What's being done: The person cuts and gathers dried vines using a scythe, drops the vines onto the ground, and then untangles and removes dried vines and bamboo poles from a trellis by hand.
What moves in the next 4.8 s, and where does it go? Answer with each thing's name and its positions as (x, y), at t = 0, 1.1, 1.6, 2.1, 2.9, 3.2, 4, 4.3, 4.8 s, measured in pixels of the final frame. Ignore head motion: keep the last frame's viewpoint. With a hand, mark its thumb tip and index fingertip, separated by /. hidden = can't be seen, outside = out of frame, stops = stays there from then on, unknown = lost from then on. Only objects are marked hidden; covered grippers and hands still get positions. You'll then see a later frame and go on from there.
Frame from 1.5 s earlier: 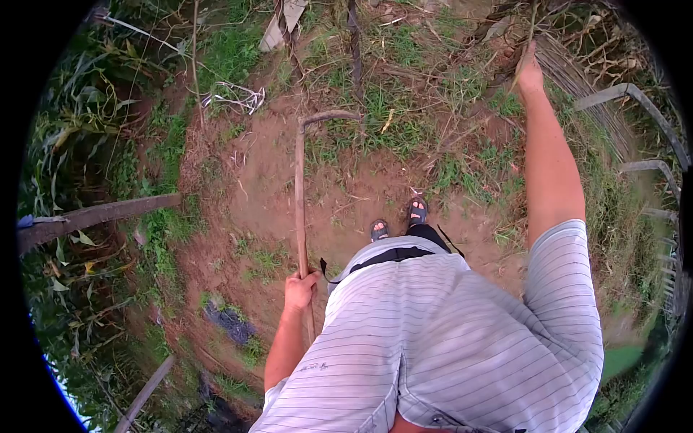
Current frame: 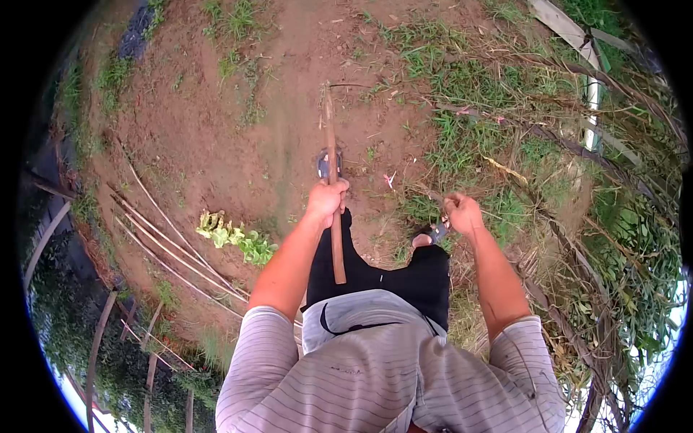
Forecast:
wooden-handled scythe: (332, 168) (377, 128) (377, 129) (374, 128) (370, 115) (344, 98) (424, 128) (480, 160) (508, 163)
left hand: (346, 184)/(345, 186) (404, 162)/(403, 161) (404, 163)/(403, 162) (402, 163)/(401, 163) (400, 157)/(399, 154) (402, 159)/(397, 152) (400, 156)/(397, 150) (394, 153)/(393, 148) (396, 157)/(395, 153)
right hand: (448, 201)/(448, 198) (509, 169)/(512, 163) (503, 170)/(509, 164) (504, 170)/(510, 170) (470, 149)/(477, 140) (381, 135)/(382, 129) (431, 142)/(434, 144) (482, 163)/(478, 170) (510, 164)/(504, 168)

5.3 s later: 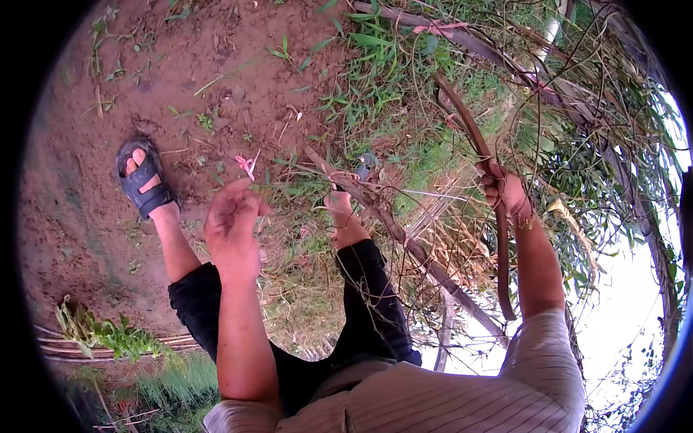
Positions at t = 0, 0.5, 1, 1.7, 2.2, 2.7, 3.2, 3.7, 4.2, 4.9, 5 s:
wooden-handled scythe: (484, 154) (478, 154) (503, 162) (287, 146) (136, 56) (177, 75) (189, 84) (189, 93) (192, 91) (196, 113) (196, 114)
bunch of dried vines with roots: hidden hidden hidden hidden hidden (432, 109) (420, 109) (418, 136) (437, 112) (403, 103) (402, 104)
right hand: (493, 162)/(479, 165) (479, 158)/(470, 167) (517, 184)/(502, 195) (333, 251)/(333, 181) (196, 135)/(190, 76) (430, 120)/(442, 100) (415, 121)/(416, 122) (419, 148)/(422, 152) (433, 118)/(438, 118) (401, 103)/(407, 108) (402, 104)/(406, 109)

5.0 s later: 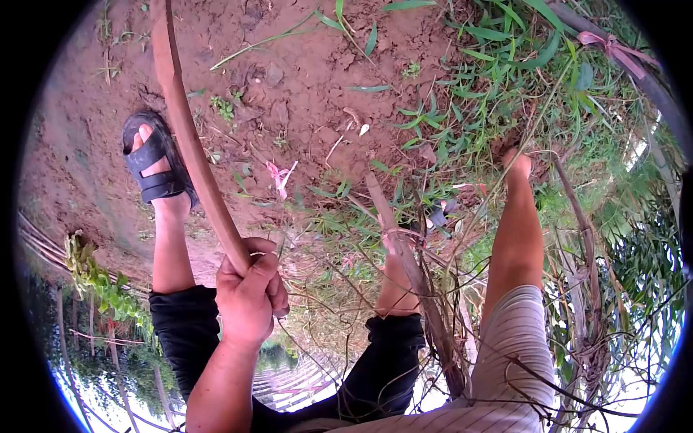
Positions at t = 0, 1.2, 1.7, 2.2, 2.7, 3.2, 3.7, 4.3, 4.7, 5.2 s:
wooden-handled scythe: (177, 103) (170, 124) (157, 123) (167, 139) (167, 139) (156, 151) (152, 123) (145, 85) (139, 62) (140, 51)
bunch of dried vines with roots: (510, 149) (424, 164) (486, 196) (428, 197) (418, 207) (484, 284) (522, 259) (467, 205) (479, 219) (443, 152)
left hand: (269, 256)/(269, 246) (255, 281)/(256, 273) (253, 295)/(253, 285) (247, 285)/(247, 276) (244, 281)/(245, 273) (242, 293)/(245, 284) (256, 282)/(257, 275) (248, 286)/(246, 275) (250, 293)/(247, 281) (249, 293)/(245, 284)
right hand: (511, 149)/(513, 157) (408, 176)/(408, 185) (477, 221)/(478, 216) (410, 211)/(413, 216) (397, 235)/(397, 235) (485, 314)/(487, 310) (513, 267)/(518, 254) (448, 208)/(450, 198) (460, 232)/(468, 218) (444, 194)/(463, 134)

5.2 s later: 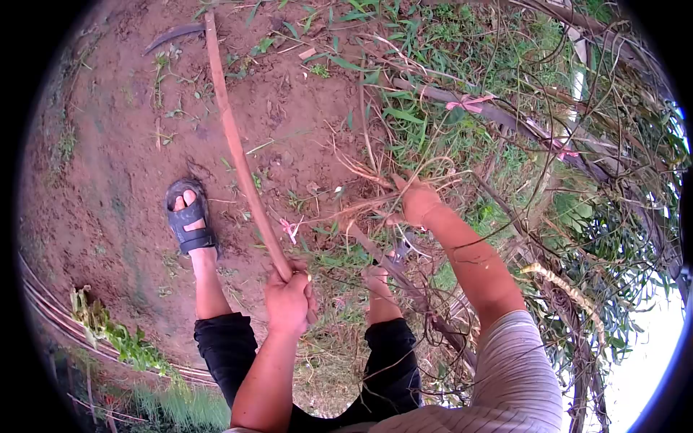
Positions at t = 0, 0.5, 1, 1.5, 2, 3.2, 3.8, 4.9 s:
wooden-handled scythe: (232, 135) (229, 124) (227, 132) (236, 130) (234, 139) (226, 116) (228, 130) (229, 139)
left hand: (304, 275)/(302, 269) (306, 274)/(302, 271) (301, 271)/(298, 269) (314, 265)/(312, 266) (307, 273)/(303, 275) (317, 276)/(313, 275) (310, 279)/(306, 278) (306, 279)/(303, 277)
right hand: (396, 213)/(399, 178) (460, 93)/(436, 78) (439, 84)/(430, 79) (449, 145)/(447, 147) (477, 232)/(482, 237) (593, 162)/(590, 154) (557, 142)/(562, 145) (573, 153)/(570, 144)

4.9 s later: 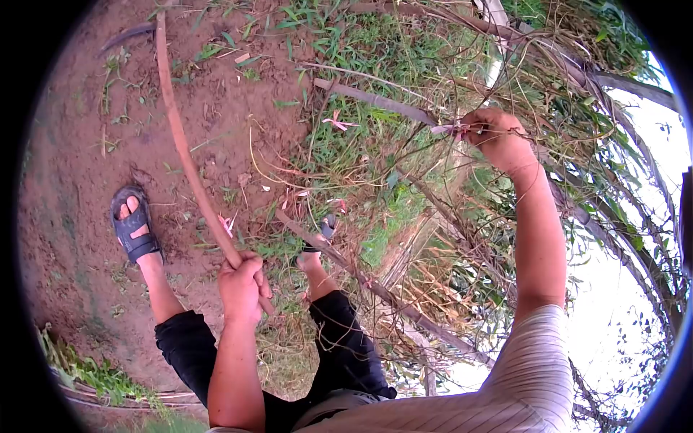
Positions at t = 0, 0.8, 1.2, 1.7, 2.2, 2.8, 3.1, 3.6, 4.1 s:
bunch of dried vines with roots: (319, 176) (319, 176) (319, 176) (319, 176) (319, 176) (319, 176) (319, 176) (302, 171) (300, 168)
pink plastic tie: (453, 130) (464, 134) (462, 132) (459, 132) (390, 191) (339, 209) (340, 200) hidden hidden
right hand: (469, 133)/(466, 126) (482, 130)/(477, 123) (473, 129)/(469, 125) (464, 118)/(465, 118) (380, 211)/(407, 176) (344, 213)/(339, 213) (396, 192)/(406, 182) (302, 193)/(316, 181) (294, 180)/(307, 166)

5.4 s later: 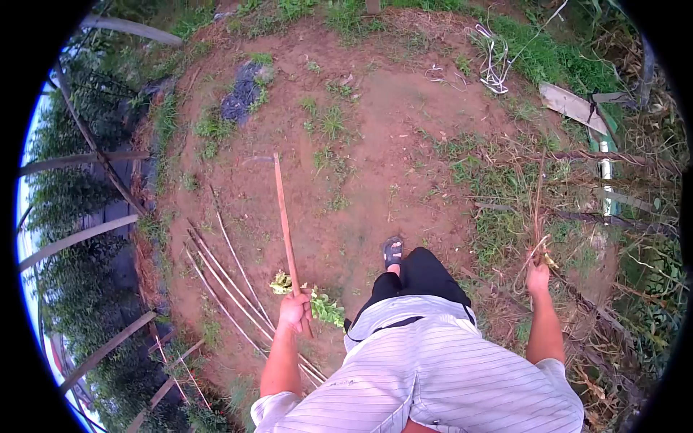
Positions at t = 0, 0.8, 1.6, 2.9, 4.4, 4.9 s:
wooden-handled scythe: (285, 222) (240, 47) (456, 65) (439, 140) (451, 405) outside
bunch of dried vines with roots: (538, 244) (521, 145) (337, 377) (222, 392) outside outside
left hand: (308, 296)/(308, 293) (243, 126)/(245, 123) (366, 42)/(367, 45) (379, 94)/(378, 81) (434, 390)/(440, 376) outside
right hand: (529, 256)/(529, 260) (505, 183)/(505, 198) (341, 367)/(342, 358) (236, 403)/(237, 401) outside outside

